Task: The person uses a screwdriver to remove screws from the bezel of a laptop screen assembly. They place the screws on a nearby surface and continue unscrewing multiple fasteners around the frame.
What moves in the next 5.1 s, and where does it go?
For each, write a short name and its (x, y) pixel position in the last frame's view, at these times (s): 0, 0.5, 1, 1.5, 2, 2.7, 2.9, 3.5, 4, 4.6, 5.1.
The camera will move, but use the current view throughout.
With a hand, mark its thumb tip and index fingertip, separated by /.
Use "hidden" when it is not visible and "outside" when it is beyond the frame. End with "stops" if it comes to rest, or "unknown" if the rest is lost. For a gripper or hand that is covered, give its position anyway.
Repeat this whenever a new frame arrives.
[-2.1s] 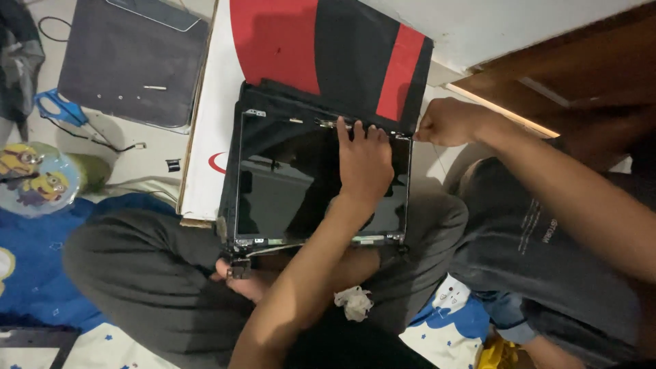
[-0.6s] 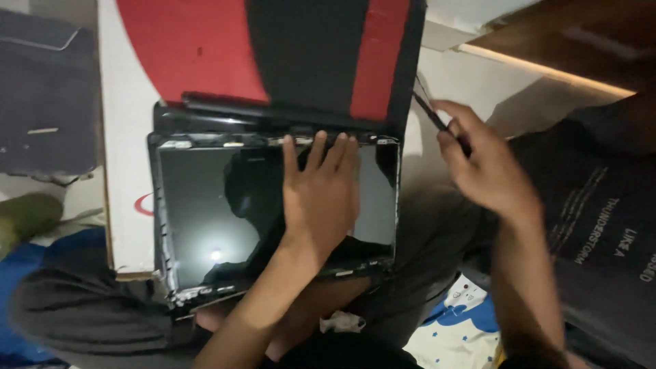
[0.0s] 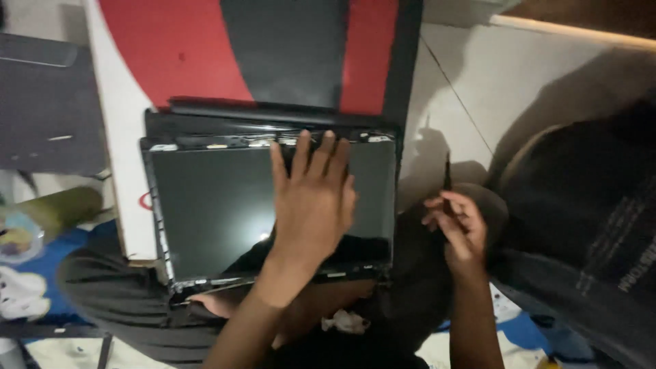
black precision screwdriver: (448, 187) (432, 294) (352, 363) (354, 368) (313, 359) (183, 110) (167, 116) (160, 120) (104, 144) hidden hidden
left hand: (350, 180)/(345, 144) (371, 301)/(394, 287) outside/(306, 366) outside outside/(272, 361) (133, 214)/(123, 183) (126, 211)/(122, 182) (129, 212)/(127, 182) (127, 211)/(127, 186) (14, 199)/(52, 148) (107, 171)/(105, 143)
right hand: (443, 217)/(445, 194) (470, 311)/(422, 288) (340, 353)/(345, 353) outside (341, 357)/outside (203, 59)/(202, 102) (178, 68)/(188, 110) (174, 81)/(181, 115) (81, 135)/(144, 152) (103, 138)/(120, 155) (127, 150)/(156, 165)

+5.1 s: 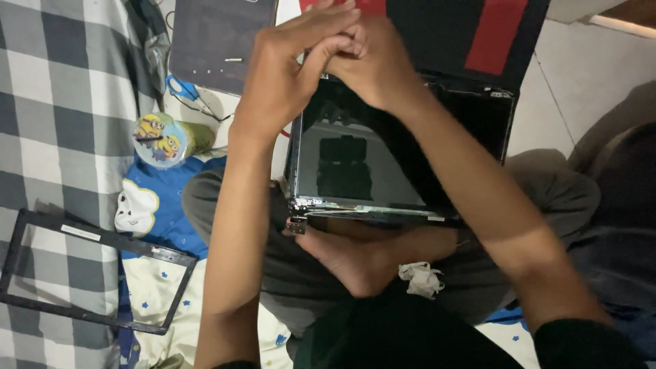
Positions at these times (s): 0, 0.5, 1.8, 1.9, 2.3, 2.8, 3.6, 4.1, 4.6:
left hand: (342, 40)/(355, 13) (336, 47)/(347, 23) (292, 94)/(301, 78) (294, 98)/(303, 82) stops
right hand: (317, 52)/(338, 66) (312, 53)/(332, 68) (339, 49)/(350, 46) (343, 54)/(349, 46) (339, 51)/(346, 62) (353, 54)/(356, 61) (341, 54)/(341, 64) (337, 56)/(336, 65) (339, 63)/(343, 67)

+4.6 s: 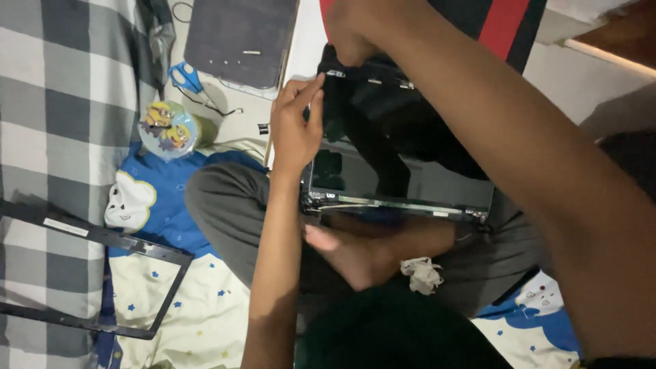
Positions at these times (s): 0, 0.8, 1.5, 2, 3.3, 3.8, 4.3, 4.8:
left hand: (319, 90)/(324, 75) (319, 94)/(326, 79) (317, 97)/(323, 78) (314, 94)/(320, 78) (302, 101)/(293, 105) (291, 123)/(284, 125) (293, 122)/(286, 121) (302, 112)/(296, 107)
right hand: (356, 62)/(358, 66) (367, 61)/(363, 64) (359, 57)/(357, 66) (352, 70)/(357, 74) (304, 46)/(291, 37) (297, 41)/(291, 22) (285, 57)/(276, 28) (283, 72)/(270, 30)

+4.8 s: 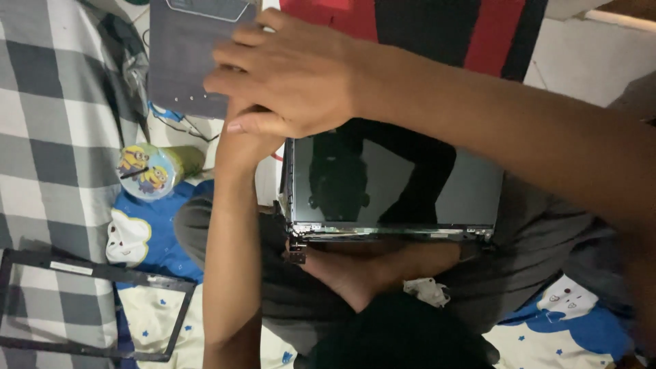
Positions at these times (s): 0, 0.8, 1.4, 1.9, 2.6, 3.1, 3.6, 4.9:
black precision screwdriver: (302, 70) (301, 67) (296, 71) (299, 69) (394, 65) (495, 177) (495, 275) (544, 237)
tiny silver screw: hidden hidden hidden hidden hidden (404, 191) (439, 312) (164, 107)
left hand: (281, 143)/(274, 139) (278, 141)/(271, 129) (286, 91)/(276, 65) (305, 86)/(304, 86) (284, 97)/(293, 91) (370, 196)/(373, 168) (436, 319)/(434, 305) (147, 105)/(159, 102)
right hand: (233, 131)/(213, 85) (232, 133)/(211, 75) (223, 134)/(202, 81) (265, 99)/(243, 54) (365, 77)/(360, 74) (518, 173)/(496, 176) (532, 269)/(504, 270) (565, 245)/(558, 241)

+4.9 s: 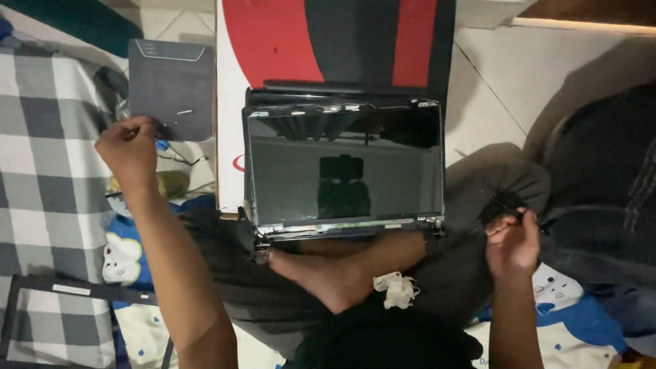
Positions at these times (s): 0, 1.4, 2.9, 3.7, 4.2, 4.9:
black precision screwdriver: (509, 210) (459, 66) (530, 210) (533, 234) (458, 282) (440, 306)
left hand: (141, 124)/(151, 121) (416, 86)/(423, 77) (145, 92)/(153, 84) (165, 100)/(174, 94) (364, 291)/(376, 291) (372, 301)/(383, 304)
right hand: (529, 215)/(522, 212) (469, 50)/(468, 37) (532, 205)/(536, 207) (550, 222)/(524, 224) (477, 285)/(455, 277) (446, 314)/(429, 301)

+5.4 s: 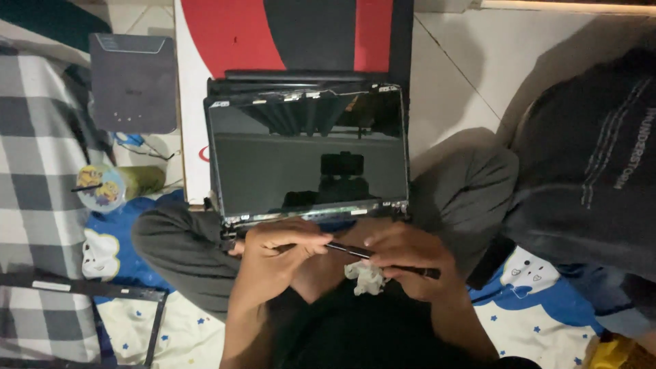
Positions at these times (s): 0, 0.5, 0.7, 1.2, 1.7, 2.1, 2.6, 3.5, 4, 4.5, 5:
black precision screwdriver: (379, 258) (459, 125) (458, 19) (424, 22) (422, 17) (401, 61) (419, 54) (412, 58) (421, 54) (384, 75) (406, 53)
left hand: (321, 241)/(329, 236) (373, 143)/(384, 120) (374, 72)/(379, 37) (374, 55)/(386, 40) (421, 8)/outside (404, 39)/(428, 29) (413, 59)/(432, 31) (406, 61)/(428, 23) (404, 43)/(428, 35) (430, 49)/(425, 23) (396, 42)/(426, 18)
right hand: (378, 268)/(371, 258) (448, 145)/(429, 143) (466, 13)/(450, 20) (427, 14)/(411, 31) (409, 32)/(394, 43) (377, 83)/(385, 88) (383, 80)/(386, 73) (393, 70)/(388, 82) (384, 76)/(382, 70) (377, 77)/(372, 72) (376, 70)/(371, 78)

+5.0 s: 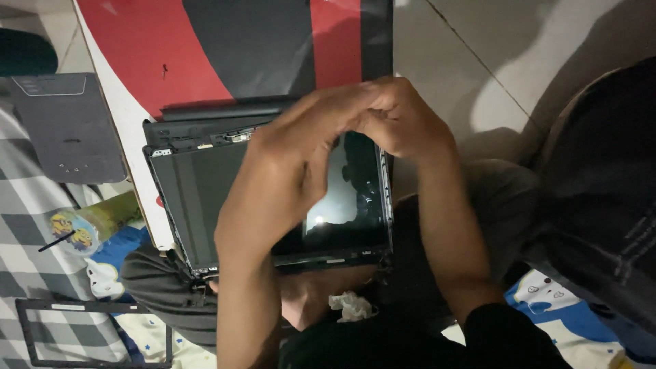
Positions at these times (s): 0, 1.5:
black precision screwdriver: (367, 111) (419, 185)
left hand: (335, 126)/(373, 95) (311, 310)/(289, 293)
right hand: (339, 115)/(334, 124) (431, 191)/(428, 166)

